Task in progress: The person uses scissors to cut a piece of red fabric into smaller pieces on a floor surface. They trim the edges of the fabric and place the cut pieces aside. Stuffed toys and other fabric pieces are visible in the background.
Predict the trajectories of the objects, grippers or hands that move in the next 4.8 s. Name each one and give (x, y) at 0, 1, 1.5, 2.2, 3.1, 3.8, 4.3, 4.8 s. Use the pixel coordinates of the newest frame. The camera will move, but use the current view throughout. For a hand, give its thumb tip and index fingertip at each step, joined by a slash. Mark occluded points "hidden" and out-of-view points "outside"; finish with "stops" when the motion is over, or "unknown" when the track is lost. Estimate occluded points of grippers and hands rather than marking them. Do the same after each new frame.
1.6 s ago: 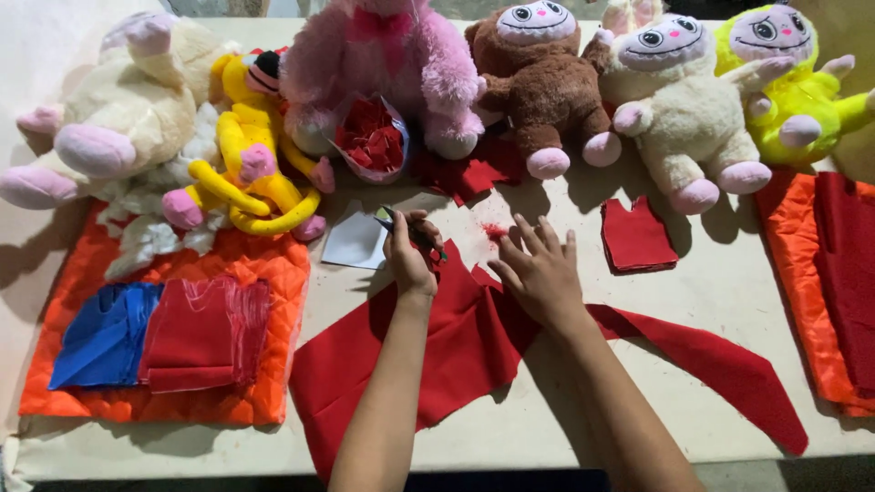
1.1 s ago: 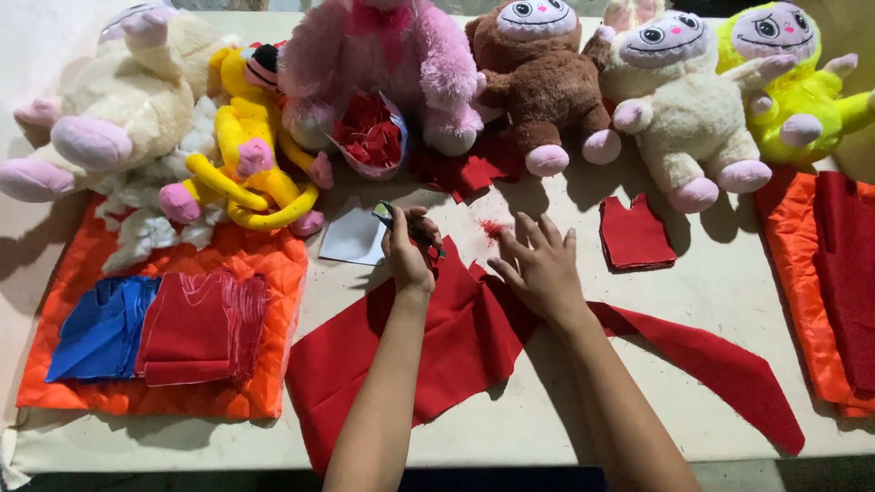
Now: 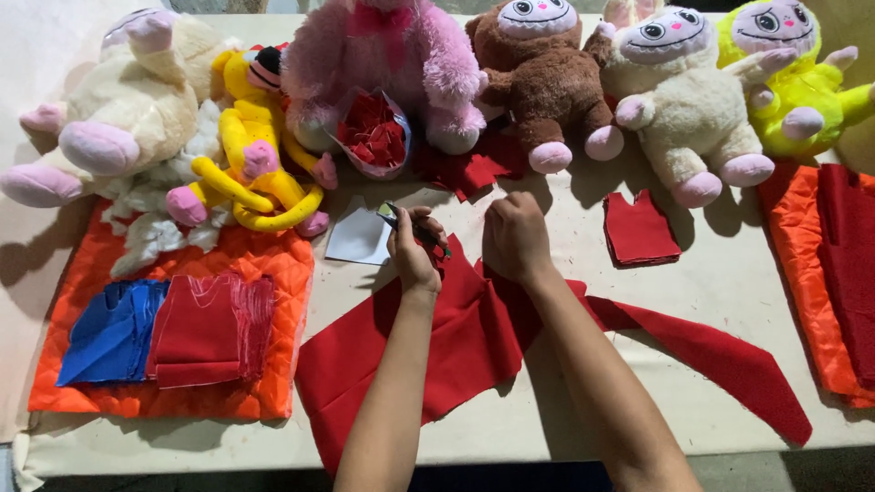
small black thread snips: (417, 228) (412, 226) (470, 233) (644, 279) (614, 332) (594, 312) (588, 309) (627, 297)
long red fabric strip: (720, 357) (720, 357) (720, 357) (766, 365) (740, 351) stops
left hand: (399, 208)/(427, 211) (400, 210)/(428, 213) (471, 223)/(485, 188) (507, 339)/(482, 264) (575, 338)/(555, 269) (577, 337)/(549, 264) stops
right hand: (487, 213)/(489, 216) (374, 104)/(373, 101) (483, 269)/(462, 230) (639, 301)/(630, 291) (621, 332)/(623, 353) (600, 311)/(606, 340) (593, 302)/(600, 331) (631, 304)/(636, 298)

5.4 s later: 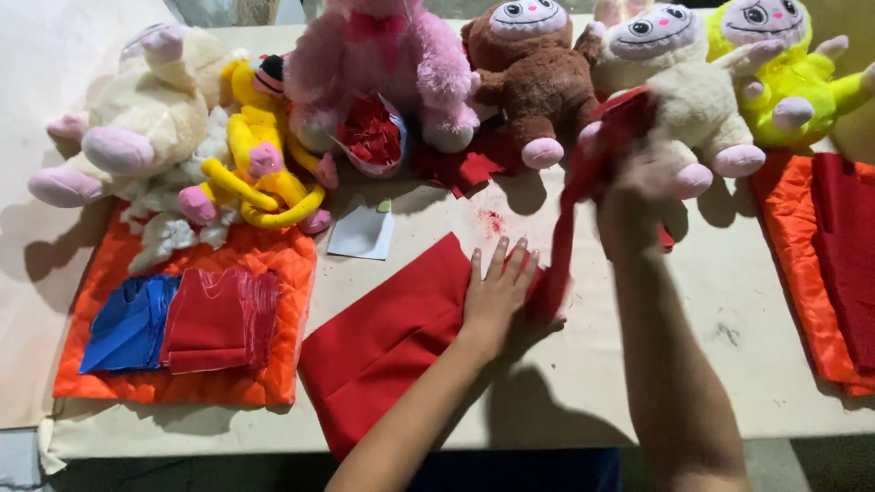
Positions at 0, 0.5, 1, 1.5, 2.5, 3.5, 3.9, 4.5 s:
small black thread snips: hidden hidden hidden (551, 274) (579, 277) (571, 284) (583, 273) (581, 178)
large red fabric piece: (414, 335) (430, 324) stops
long red fabric strip: (595, 157) (588, 158) (537, 170) (454, 284) (461, 299) (461, 297) (460, 297) (517, 195)
left hand: (515, 290)/(534, 256) (545, 268)/(518, 198) (518, 201)/(530, 189) (541, 328)/(536, 304) (534, 386)/(532, 345) (533, 384)/(533, 347) (518, 362)/(530, 325) (504, 196)/(515, 153)
right hand: (620, 153)/(639, 128) (612, 137)/(601, 110) (551, 173)/(550, 149) (553, 299)/(563, 290) (568, 322)/(575, 284) (553, 331)/(576, 295) (586, 297)/(576, 277) (538, 210)/(528, 185)

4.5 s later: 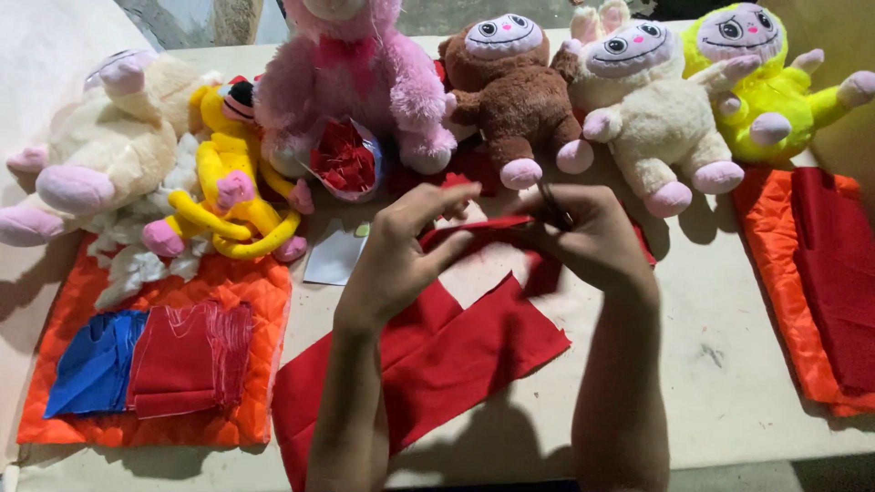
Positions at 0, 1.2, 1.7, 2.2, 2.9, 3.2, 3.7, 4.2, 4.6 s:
small black thread snips: (554, 206) (577, 204) (507, 239) (497, 211) (483, 206) (510, 202) (495, 180) (514, 177) (529, 157)
long red fabric strip: (485, 230) (432, 270) (450, 220) (427, 173) (404, 161) (456, 216) (448, 200) (452, 202) (441, 166)
small ragged red fabric scrap: hidden (528, 282) (522, 276) (507, 253) (462, 207) hidden hidden hidden hidden
left hand: (473, 231)/(482, 188) (423, 235)/(463, 216) (453, 240)/(451, 153) (438, 203)/(393, 110) (421, 204)/(354, 103) (450, 241)/(459, 157) (446, 207)/(450, 158) (456, 208)/(469, 180) (458, 207)/(460, 156)
right hand: (512, 238)/(500, 214) (559, 220)/(557, 197) (508, 240)/(503, 253) (511, 191)/(517, 242) (495, 201)/(479, 225) (498, 221)/(490, 208) (507, 215)/(495, 216) (496, 204)/(477, 190) (496, 187)/(482, 151)

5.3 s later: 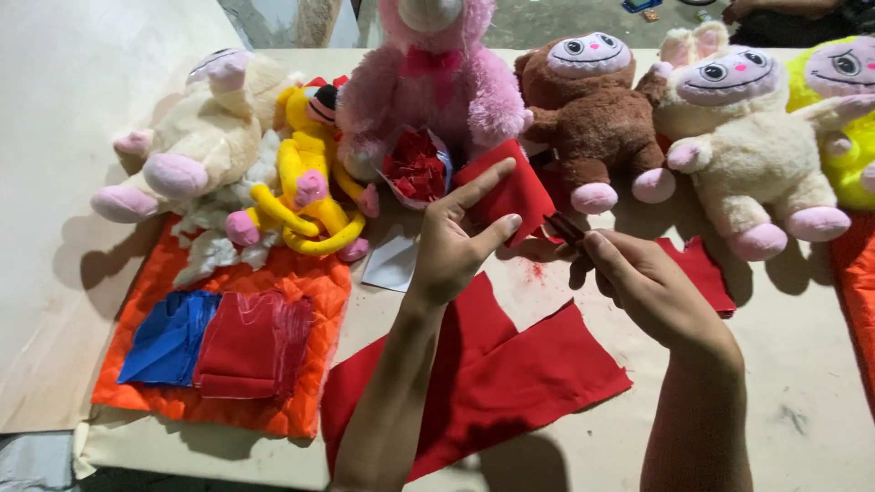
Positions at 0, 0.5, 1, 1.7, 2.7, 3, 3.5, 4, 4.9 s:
small black thread snips: (567, 232) (579, 237) (551, 228) (545, 227) (549, 224) (549, 226) (555, 224) stops
long red fabric strip: (507, 191) (520, 182) (521, 178) (517, 177) (544, 197) (538, 195) (551, 201) (556, 204) (560, 205)
left hand: (517, 218)/(511, 162) (530, 210)/(514, 160) (536, 219)/(518, 159) (543, 225)/(522, 161) (560, 252)/(534, 155) (552, 245)/(518, 142) (569, 265)/(543, 160) (568, 268)/(547, 155) (556, 273)/(545, 158)
right hand: (591, 235)/(574, 282) (602, 227)/(596, 278) (563, 226)/(551, 257) (551, 221)/(535, 252) (560, 217)/(552, 249) (556, 219)/(549, 257) (564, 215)/(562, 251) stops

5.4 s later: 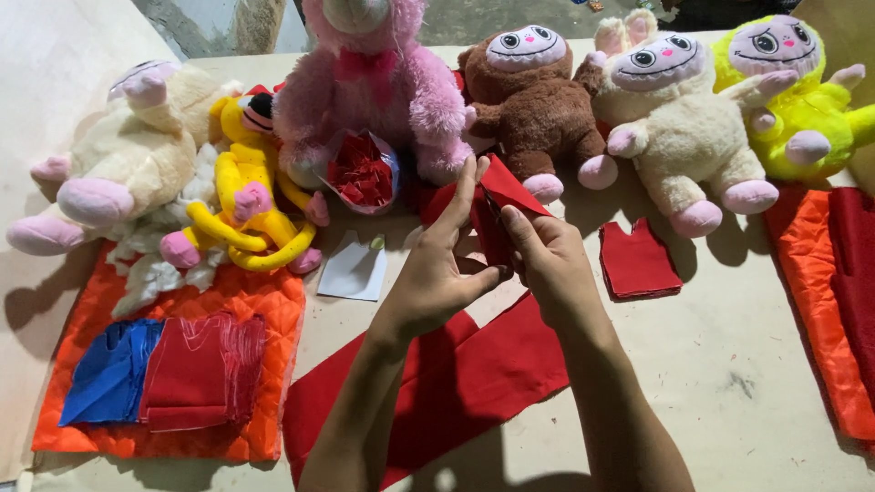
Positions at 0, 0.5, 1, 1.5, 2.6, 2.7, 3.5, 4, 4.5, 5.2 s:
small black thread snips: (499, 217) (523, 209) (551, 190) (584, 186) (508, 247) (502, 230) (517, 215) (528, 205) (513, 232) (516, 236)
long red fabric strip: (499, 202) (493, 261) (502, 270) (509, 272) (471, 279) (476, 275) (457, 244) (447, 240) (461, 239) (458, 244)
left hand: (498, 274)/(474, 156) (491, 256)/(445, 146) (355, 161)/(357, 129) (519, 291)/(515, 232) (441, 255)/(453, 271) (435, 267)/(465, 259) (440, 230)/(432, 213) (444, 234)/(467, 206) (473, 239)/(475, 194) (476, 245)/(479, 196)
right hand: (508, 208)/(511, 250) (538, 197)/(517, 226) (569, 185)/(539, 206) (587, 179)/(565, 192) (492, 253)/(489, 239) (497, 241)/(503, 248) (484, 224)/(489, 218) (541, 179)/(519, 231) (513, 223)/(523, 262) (517, 228)/(526, 269)

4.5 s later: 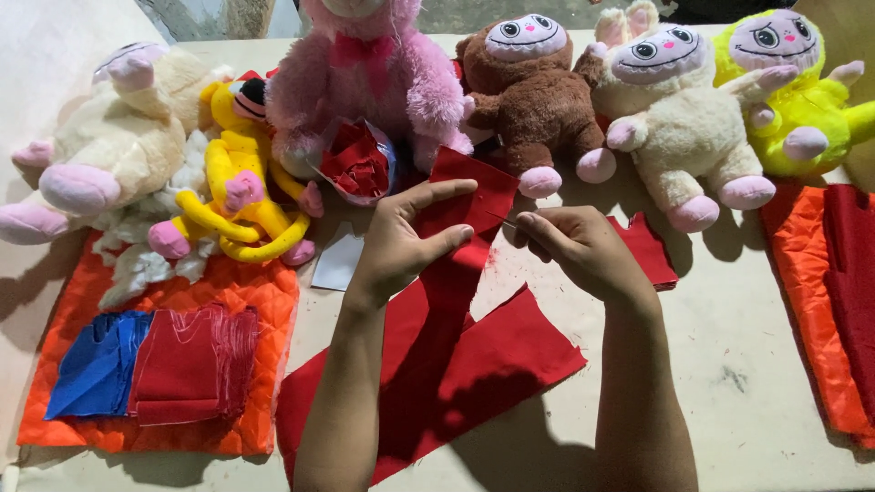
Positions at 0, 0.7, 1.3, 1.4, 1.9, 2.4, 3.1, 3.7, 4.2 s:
left hand: (473, 230)/(475, 185) (475, 236)/(479, 187) (475, 244)/(474, 182) (478, 246)/(479, 184) (475, 246)/(473, 181) (474, 250)/(474, 184) stops
right hand: (513, 214)/(522, 255) (517, 219)/(526, 261) (521, 226)/(530, 267) stops

